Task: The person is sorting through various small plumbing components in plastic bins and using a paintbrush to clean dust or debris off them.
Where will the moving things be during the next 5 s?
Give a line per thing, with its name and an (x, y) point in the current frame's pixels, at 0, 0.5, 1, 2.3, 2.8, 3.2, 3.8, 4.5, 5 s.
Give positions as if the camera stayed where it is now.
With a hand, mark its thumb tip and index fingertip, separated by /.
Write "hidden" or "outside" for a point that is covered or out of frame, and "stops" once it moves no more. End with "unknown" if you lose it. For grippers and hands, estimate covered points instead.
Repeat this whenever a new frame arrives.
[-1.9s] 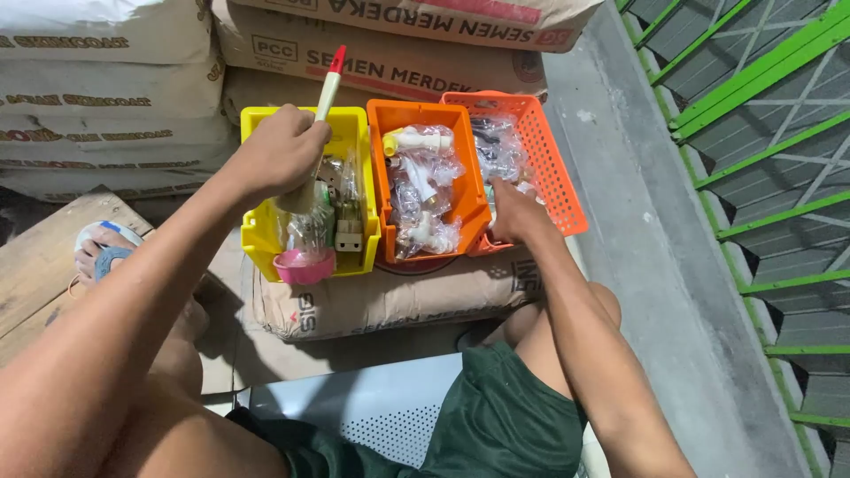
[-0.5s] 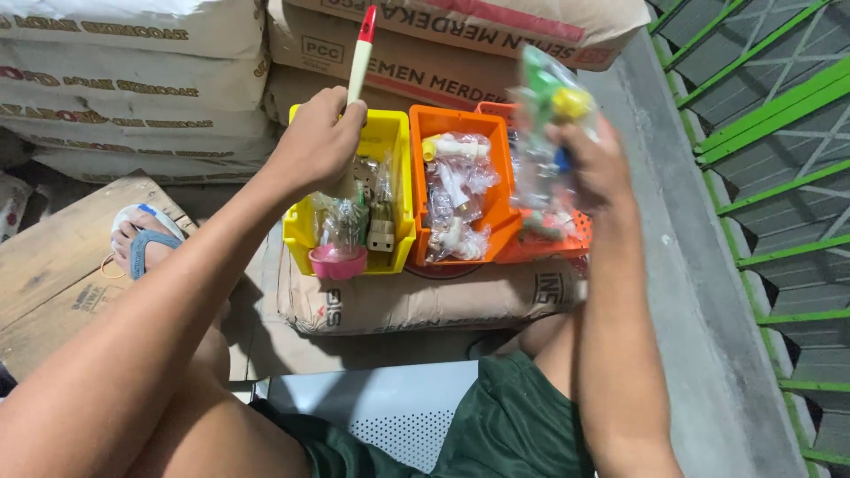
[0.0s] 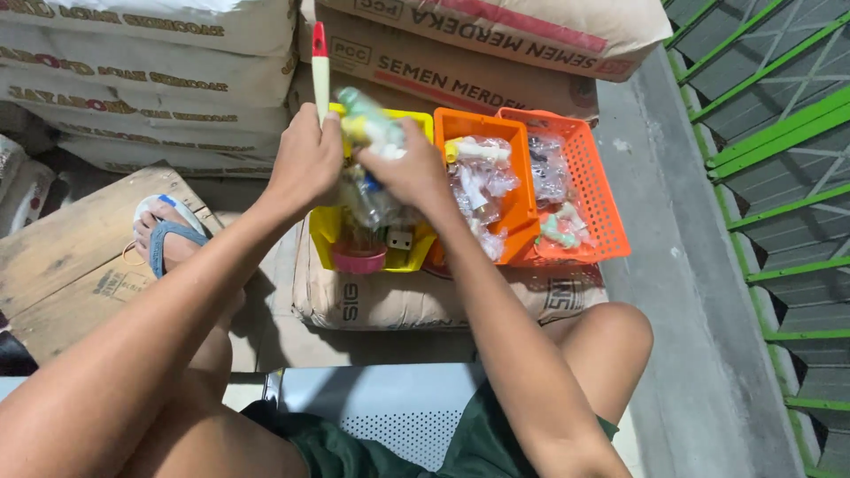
paintbrush with red-tipped cream handle: (321, 113) (324, 130) (542, 151) (567, 223) (571, 225) (642, 187) (695, 181) (569, 180) (555, 183)
bunch of bagged green, yellow and blue plastic taps: (369, 157) (357, 168) (398, 146) stops
bagged white plastic tap: (571, 219) (571, 219) hidden hidden hidden (619, 164) (696, 141) (537, 153) (524, 157)
bagged green tap and metal tap bunch: (554, 232) (554, 232) hidden (545, 236) (544, 240) (591, 207) (620, 142) (423, 178) (431, 191)
left hand: (331, 114)/(331, 126) (331, 141)/(323, 146) (537, 176)/(530, 173) (553, 208)/(537, 186) (539, 207)/(527, 203) (578, 220)/(567, 186) (549, 167)/(560, 105) (374, 188)/(415, 149) (393, 216)/(441, 185)
right hand: (354, 158)/(386, 131) (360, 176)/(380, 117) (553, 138)/(533, 137) (553, 223)/(572, 201) (556, 225)/(567, 226) (611, 179)/(632, 172) (705, 145)/(695, 146) (532, 168)/(554, 142) (522, 171)/(541, 150)

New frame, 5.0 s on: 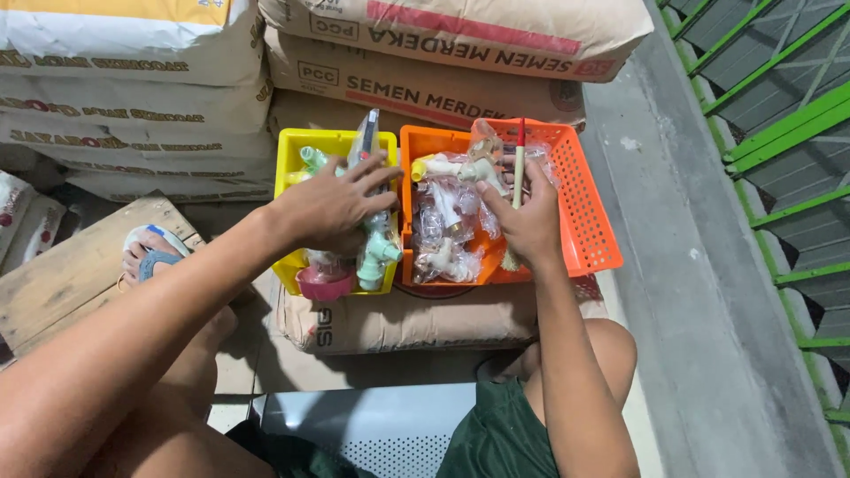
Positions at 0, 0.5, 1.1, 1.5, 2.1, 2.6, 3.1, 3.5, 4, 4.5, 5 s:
paintbrush with red-tipped cream handle: (517, 195) (513, 196) (512, 197) (508, 205) (336, 234) (557, 155) (530, 194) (528, 201) (538, 209) (560, 210) (601, 195)
bagged white plastic tap: (483, 169) (479, 173) (478, 174) (469, 188) (324, 200) (319, 228) (325, 250) stops
bagged green tap and metal tap bunch: (372, 212) (373, 215) (358, 209) (361, 215) (351, 194) stops
bunch of bagged metal taps: (535, 182) (535, 182) (535, 182) (535, 182) (535, 182) (535, 182) (518, 189) (517, 200) (522, 214) (529, 210) (559, 180)
left hand: (353, 237)/(402, 202) (346, 274)/(388, 208) (356, 260)/(378, 254) (346, 270)/(369, 244) (282, 186)/(286, 167) (315, 191)/(321, 168) (381, 173)/(387, 151) (373, 172)/(381, 150) (373, 178)/(379, 159) (371, 180)/(379, 161) (379, 175)/(386, 156)
right hand: (479, 185)/(501, 160) (476, 192)/(499, 165) (473, 193)/(497, 166) (466, 203)/(487, 170) (349, 255)/(334, 229) (527, 158)/(538, 137) (496, 212)/(523, 159) (492, 225)/(514, 190) (509, 238)/(524, 214) (523, 223)/(545, 232) (554, 196)/(570, 208)

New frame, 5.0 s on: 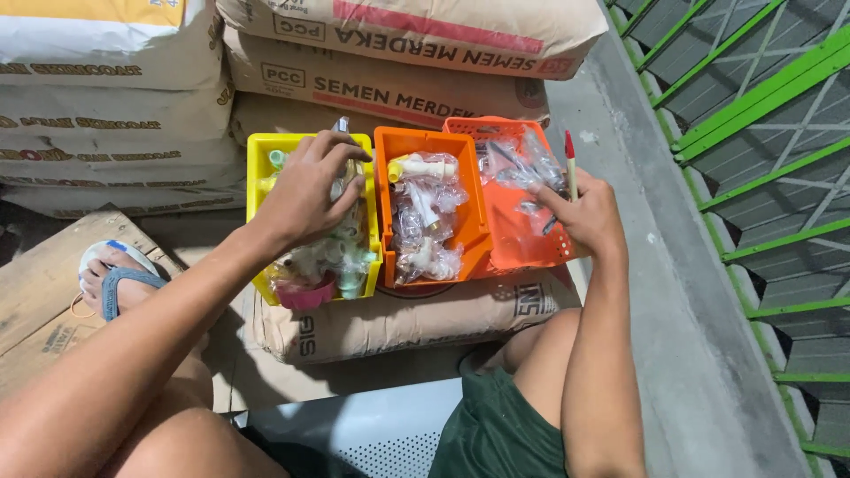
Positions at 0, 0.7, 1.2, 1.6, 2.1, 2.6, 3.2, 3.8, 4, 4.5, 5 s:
paintbrush with red-tipped cream handle: (574, 189) (456, 241) (517, 153) (498, 168) (501, 182) (540, 134) (330, 229) (404, 194) (461, 160) (456, 164) (476, 180)
bunch of bagged metal taps: (535, 177) (436, 226) (435, 193) (434, 201) (444, 218) (426, 241) stops
chrome tap with black lever: (497, 154) (497, 154) (495, 159) (488, 159) (488, 179) (518, 107) (314, 204) (335, 199) (413, 143) (415, 151) (428, 153)
clear plastic bag: (499, 158) (499, 158) (495, 164) (488, 164) (488, 184) (518, 112) (317, 208) (340, 203) (414, 154) (417, 162) (430, 164)
left hand: (360, 179)/(366, 159) (412, 237)/(415, 217) (442, 285)/(460, 226) (429, 265)/(467, 220) (445, 239)/(445, 184) (258, 117)/(254, 92) (281, 210)/(283, 192) (287, 217)/(291, 193) (290, 217)/(295, 197) (294, 234)/(305, 191) (309, 227)/(302, 156)
right hand: (530, 192)/(545, 203) (429, 261)/(447, 253) (505, 177)/(507, 143) (491, 188)/(493, 140) (475, 206)/(497, 177) (513, 142)/(524, 140) (337, 248)/(315, 190) (385, 208)/(379, 170) (427, 169)/(439, 132) (448, 182)/(436, 132) (453, 176)/(457, 143)

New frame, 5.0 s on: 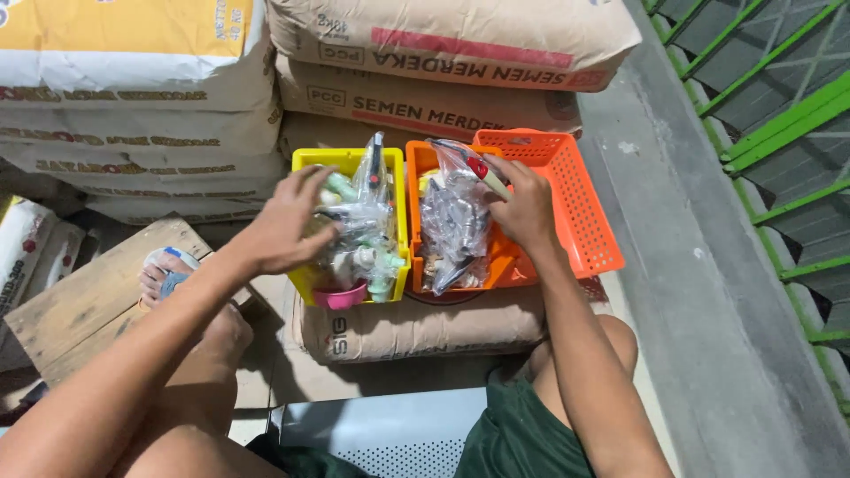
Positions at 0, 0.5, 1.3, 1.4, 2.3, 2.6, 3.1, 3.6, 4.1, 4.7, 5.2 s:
paintbrush with red-tipped cream handle: (502, 191) (514, 199) (511, 199) (512, 201) (523, 213) (527, 225) (500, 233) (506, 227) (526, 242) (512, 244) (512, 241)
chrome tap with black lever: (456, 166) (472, 178) (466, 179) (467, 179) (460, 202) (462, 212) (451, 218) (435, 223) (463, 240) (451, 227) (468, 233)
clear plastic bag: (457, 177) (468, 189) (463, 191) (464, 191) (460, 213) (460, 221) (454, 215) (447, 226) (456, 244) (452, 230) (463, 237)
left hand: (343, 234)/(338, 169) (306, 200)/(323, 189) (348, 199)/(361, 169) (346, 197)/(361, 165) (436, 203)/(435, 199) (439, 204)/(435, 202) (446, 245)/(445, 218) (426, 211)/(428, 212) (446, 222)/(450, 208) (431, 192)/(439, 197) (455, 206)/(448, 203)
right hand: (479, 188)/(483, 156) (493, 190)/(497, 162) (486, 191)/(492, 165) (487, 191)/(493, 165) (483, 189)/(483, 168) (495, 200)/(486, 196) (469, 208)/(462, 210) (484, 189)/(477, 194) (490, 215)/(485, 212) (506, 198)/(492, 202) (476, 217)/(473, 208)

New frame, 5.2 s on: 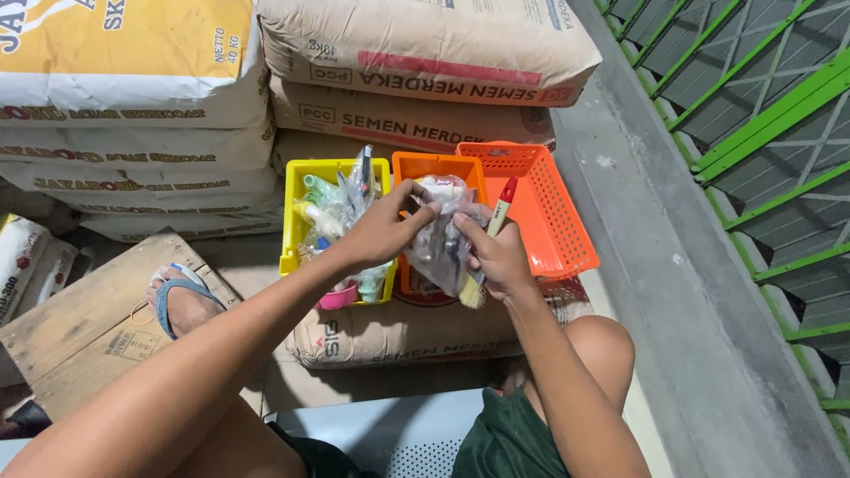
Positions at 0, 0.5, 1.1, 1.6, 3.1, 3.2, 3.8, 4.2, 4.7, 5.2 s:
paintbrush with red-tipped cream handle: (490, 239) (483, 235) (486, 234) (493, 231) (516, 228) (519, 228) (560, 223) (556, 224) (576, 225) (618, 222)
chrome tap with black lever: (449, 232) (445, 234) (445, 237) (442, 228) (459, 217) (460, 214) (496, 208) (499, 191) (520, 197) (580, 170)
clear plastic bag: (445, 236) (439, 230) (440, 233) (439, 226) (462, 209) (463, 206) (472, 204) (469, 195) (444, 192) (453, 230)
left hand: (435, 206)/(430, 205) (432, 216)/(435, 207) (434, 189)/(437, 186) (424, 187)/(427, 199) (442, 223)/(446, 204) (437, 218)/(443, 211) (436, 221)/(440, 199) (448, 196)/(448, 193) (409, 174)/(410, 158) (427, 236)/(434, 213)
right hand: (456, 217)/(454, 210) (451, 217)/(453, 214) (454, 202)/(458, 220) (467, 206)/(470, 194) (488, 196)/(483, 200) (493, 196)/(489, 200) (525, 197)/(524, 200) (533, 193)/(527, 204) (553, 193)/(546, 200) (617, 178)/(609, 181)

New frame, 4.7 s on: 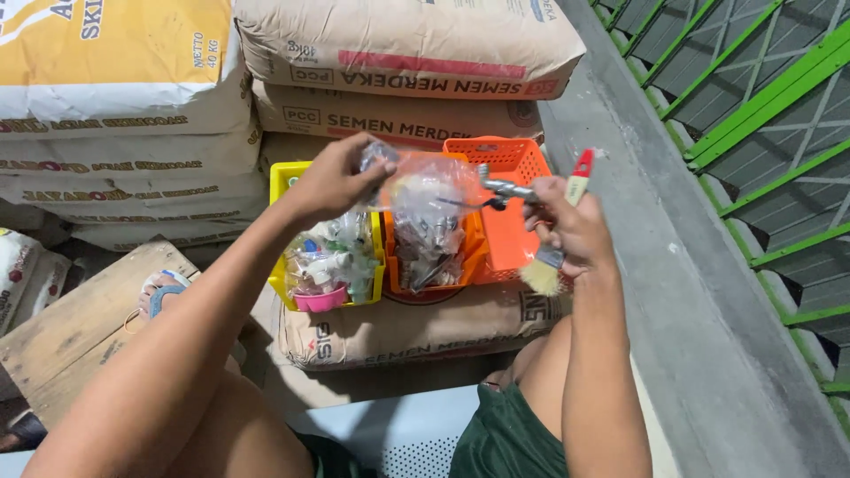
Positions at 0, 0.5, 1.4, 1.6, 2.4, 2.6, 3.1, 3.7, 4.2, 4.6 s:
paintbrush with red-tipped cream handle: (562, 218) (604, 213) (448, 253) (469, 238) (480, 203) (491, 190) (485, 187) (504, 175) (496, 189) (480, 180)
chrome tap with black lever: (505, 191) (563, 161) (409, 186) (400, 178) (392, 190) (399, 194) (390, 168) (410, 196) (400, 196) (400, 199)
clear plastic bag: (425, 189) (439, 226) (413, 234) stops
left hand: (391, 172)/(392, 155) (415, 234)/(421, 210) (414, 194)/(419, 212) (402, 180)/(410, 200) (389, 199)/(394, 184) (392, 204)/(399, 191) (374, 170)/(390, 178) (393, 184)/(397, 199) (386, 170)/(388, 195) (396, 195)/(395, 192)
right hand: (538, 186)/(531, 193) (601, 168)/(593, 172) (407, 245)/(413, 229) (451, 227)/(428, 211) (487, 200)/(481, 191) (501, 190)/(486, 182) (489, 195)/(482, 178) (527, 169)/(503, 165) (538, 174)/(500, 174) (516, 174)/(481, 170)

